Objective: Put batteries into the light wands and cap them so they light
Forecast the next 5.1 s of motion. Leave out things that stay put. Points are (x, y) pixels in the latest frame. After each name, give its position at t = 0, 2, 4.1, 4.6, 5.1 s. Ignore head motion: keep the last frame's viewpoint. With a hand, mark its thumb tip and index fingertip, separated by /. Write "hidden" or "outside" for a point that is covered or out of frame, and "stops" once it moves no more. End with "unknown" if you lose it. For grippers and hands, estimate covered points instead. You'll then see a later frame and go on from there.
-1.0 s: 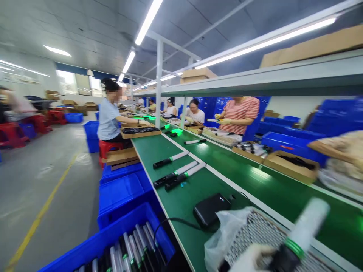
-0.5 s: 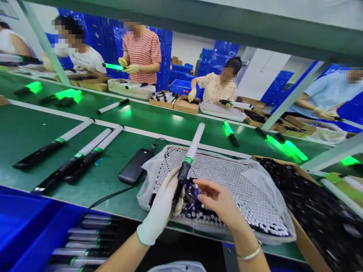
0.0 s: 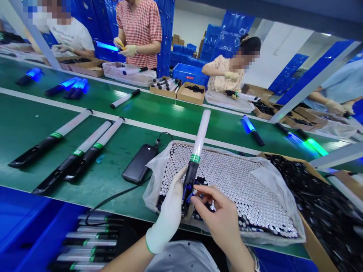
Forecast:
light wand with black handle: (195, 159) hidden hidden (207, 160) (210, 157)
black battery cover: hidden (342, 200) (233, 185) (228, 187) (213, 199)
blue battery: hidden hidden (196, 198) (199, 186) (200, 190)
right hand: (195, 196)/(193, 188) (350, 193)/(330, 187) (201, 192)/(199, 189) (234, 184)/(232, 179) (221, 190)/(216, 186)

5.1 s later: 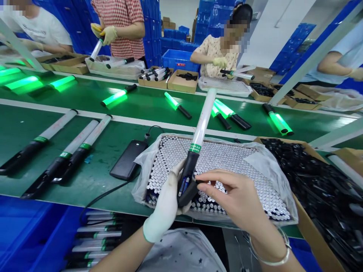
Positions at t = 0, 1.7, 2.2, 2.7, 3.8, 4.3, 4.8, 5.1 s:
light wand with black handle: (195, 149) (182, 109) stops
light wand with black handle: (86, 147) hidden (77, 151) (91, 146) (162, 150) (170, 148) stops
blue battery: hidden hidden hidden hidden (164, 186) (172, 179) hidden hidden
left hand: (174, 169)/(183, 159) (115, 123)/(112, 121) (76, 172)/(79, 157) (90, 164)/(82, 151) (161, 170)/(165, 156) (172, 184)/(167, 160) (166, 172)/(169, 157) (166, 173)/(168, 157)

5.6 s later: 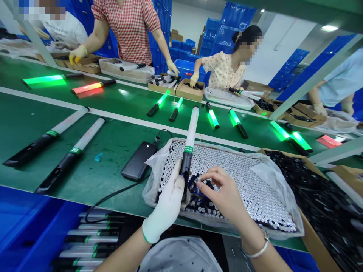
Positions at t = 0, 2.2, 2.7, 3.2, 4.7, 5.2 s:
light wand with black handle: (188, 150) (205, 149) hidden hidden (213, 152) hidden
left hand: (181, 177)/(180, 159) (202, 176)/(187, 157) unknown
right hand: (197, 182)/(197, 182) (273, 206)/(266, 197) (318, 192)/(312, 189) (313, 185)/(313, 186) (290, 178)/(290, 170) (276, 165)/(275, 158)

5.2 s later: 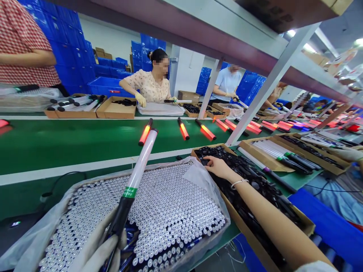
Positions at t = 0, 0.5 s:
right hand: (206, 166)/(205, 159) (210, 160)/(211, 157)

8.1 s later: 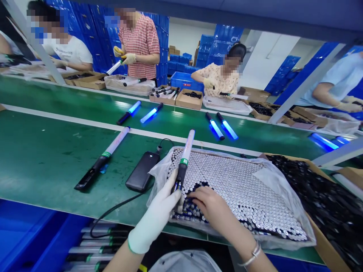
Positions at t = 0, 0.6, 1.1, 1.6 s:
blue battery: hidden (197, 193) (191, 191) (180, 189)
left hand: (181, 189)/(177, 170) (183, 184)/(177, 168) (184, 180)/(182, 170) (179, 176)/(183, 171)
right hand: (198, 199)/(190, 199) (199, 196)/(194, 184) (196, 188)/(193, 183) (188, 187)/(183, 182)

